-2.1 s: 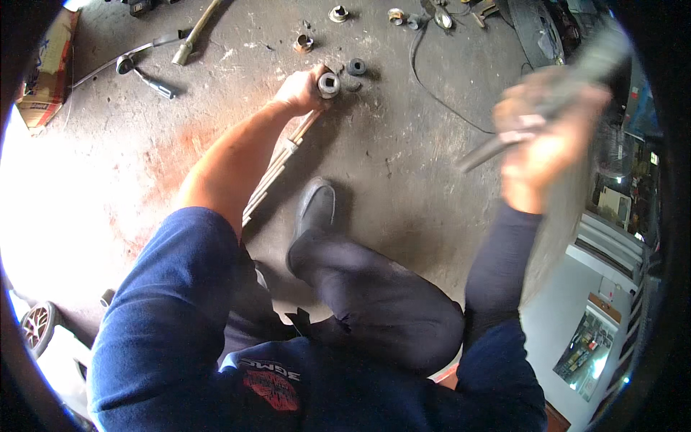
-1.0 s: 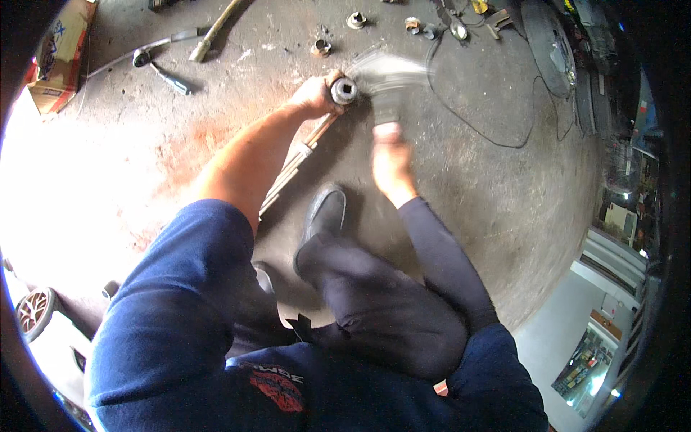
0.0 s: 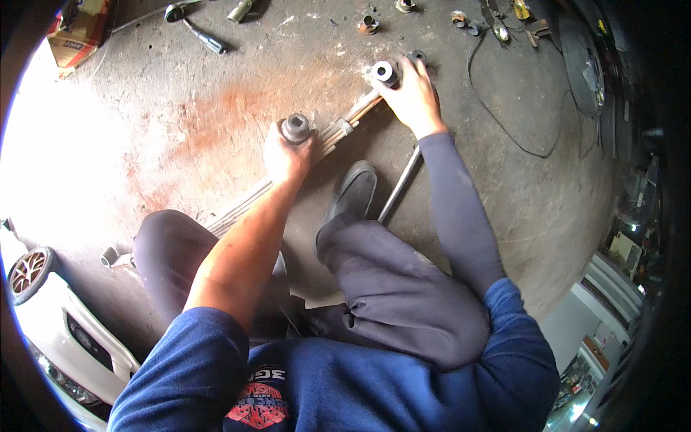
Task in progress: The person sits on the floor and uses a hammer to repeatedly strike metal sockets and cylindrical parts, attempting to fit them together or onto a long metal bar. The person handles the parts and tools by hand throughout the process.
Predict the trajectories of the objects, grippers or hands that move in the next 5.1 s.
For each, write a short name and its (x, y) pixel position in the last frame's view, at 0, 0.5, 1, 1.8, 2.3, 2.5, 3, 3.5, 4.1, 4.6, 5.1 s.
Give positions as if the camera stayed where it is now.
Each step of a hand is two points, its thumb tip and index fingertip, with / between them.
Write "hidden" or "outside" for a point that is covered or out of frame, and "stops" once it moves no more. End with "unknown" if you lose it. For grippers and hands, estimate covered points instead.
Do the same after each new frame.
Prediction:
steel sledge hammer: (411, 162) (411, 162) (411, 162) (418, 153) (452, 113) (418, 98) (390, 83) (397, 91) (430, 148) (440, 133) (607, 96)
large impact socket: (296, 129) (305, 127) (304, 127) (287, 132) (283, 130) (283, 128) (278, 127) (281, 125) (383, 59) (375, 65) (379, 69)
left hand: (314, 134)/(289, 122) (317, 134)/(295, 123) (318, 134)/(293, 122) (310, 140)/(280, 126) (303, 137)/(282, 126) (307, 133)/(282, 124) (296, 134)/(269, 124) (301, 133)/(269, 124) (390, 83)/(384, 55) (380, 86)/(378, 60) (380, 88)/(377, 61)
right hand: (381, 85)/(400, 63) (394, 83)/(401, 64) (387, 79)/(395, 65) (399, 147)/(422, 148) (431, 122)/(425, 126) (404, 99)/(402, 111) (378, 85)/(382, 93) (389, 90)/(394, 104) (416, 148)/(410, 157) (434, 136)/(420, 149) (582, 102)/(550, 82)

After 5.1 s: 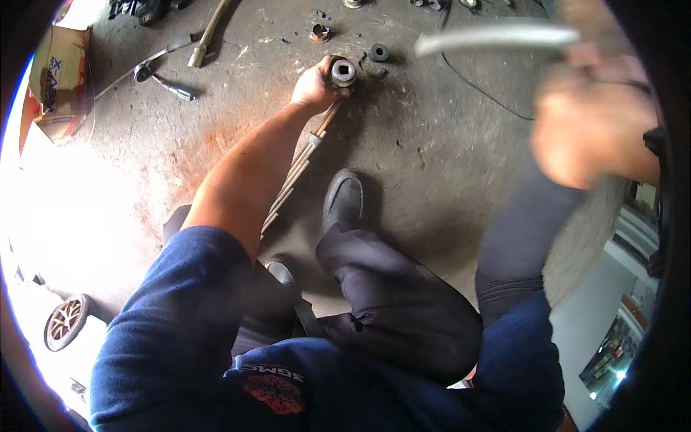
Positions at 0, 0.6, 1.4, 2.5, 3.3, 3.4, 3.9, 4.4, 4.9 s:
steel sledge hammer: (561, 36) outside (384, 97) (370, 162) stops
large impact socket: (342, 73) (344, 73) (343, 74) (226, 162) (224, 157) stops
long metal leaf spring: (280, 200) (280, 200) (280, 200) (280, 200) (280, 200) (280, 200) (280, 200) (280, 200) (234, 234)
left hand: (348, 92)/(339, 66) (354, 94)/(343, 64) (353, 97)/(344, 64) (244, 163)/(215, 149) (243, 164)/(218, 149) (243, 164)/(217, 149) (242, 163)/(218, 148) (242, 166)/(214, 148) (283, 221)/(262, 201)
right hand: (541, 55)/(499, 41) (599, 15)/outside (394, 86)/(396, 115) (345, 87)/(348, 62) (354, 86)/(358, 54) (355, 85)/(357, 56) (357, 87)/(361, 58) (345, 90)/(358, 55) (346, 90)/(358, 54)

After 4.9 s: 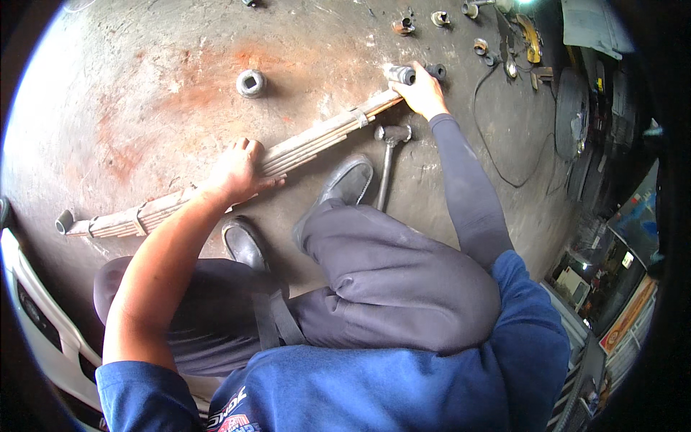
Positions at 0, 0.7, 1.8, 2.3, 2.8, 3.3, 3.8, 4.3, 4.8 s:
long metal leaf spring: (243, 176) (246, 178) (241, 164) (238, 160) (251, 168) (248, 165) (236, 163) (248, 151) (248, 151)
black rubber bushing: (405, 76) (420, 80) (440, 39) (429, 26) hidden hidden hidden hidden hidden
black rubber bushing: outside outside outside outside outside outside outside outside (325, 6)
left hand: (277, 183)/(259, 151) (279, 189)/(254, 155) (258, 166)/(231, 139) (255, 163)/(230, 145) (269, 173)/(245, 141) (263, 173)/(244, 156) (239, 147)/(223, 125) outside (321, 4)/outside
right hand: (392, 85)/(415, 62) (403, 85)/(425, 65) (396, 28)/(437, 3) (393, 25)/outside (413, 68)/(432, 40) (402, 80)/(422, 52) (382, 69)/(396, 43) (384, 161)/(403, 137) (384, 162)/(406, 145)

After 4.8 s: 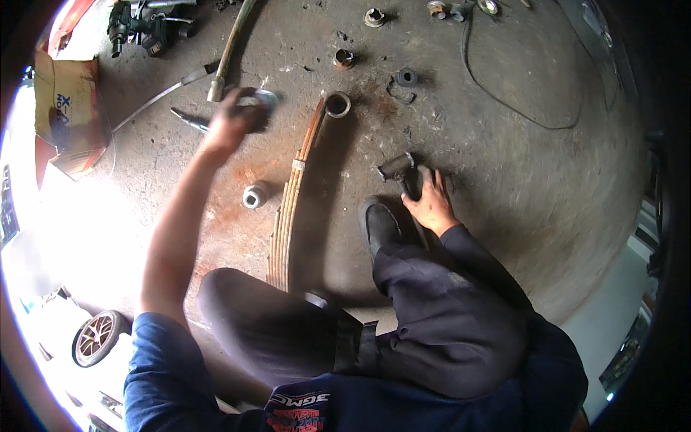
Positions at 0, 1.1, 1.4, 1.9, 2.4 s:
steel sledge hammer: (409, 192) (401, 187) stops
large impact socket: (255, 195) (255, 195) (255, 195) (275, 160) (309, 107)
black rubber bushing: (262, 103) (329, 94) stops
left hand: (257, 106)/(254, 93) (334, 104)/(333, 88) (330, 104)/(332, 89) (278, 183)/(247, 161) (324, 118)/(306, 90)
right hand: (405, 192)/(420, 164) (407, 186)/(410, 187) (401, 204)/(415, 192) (400, 202)/(415, 182) (399, 200)/(411, 184)

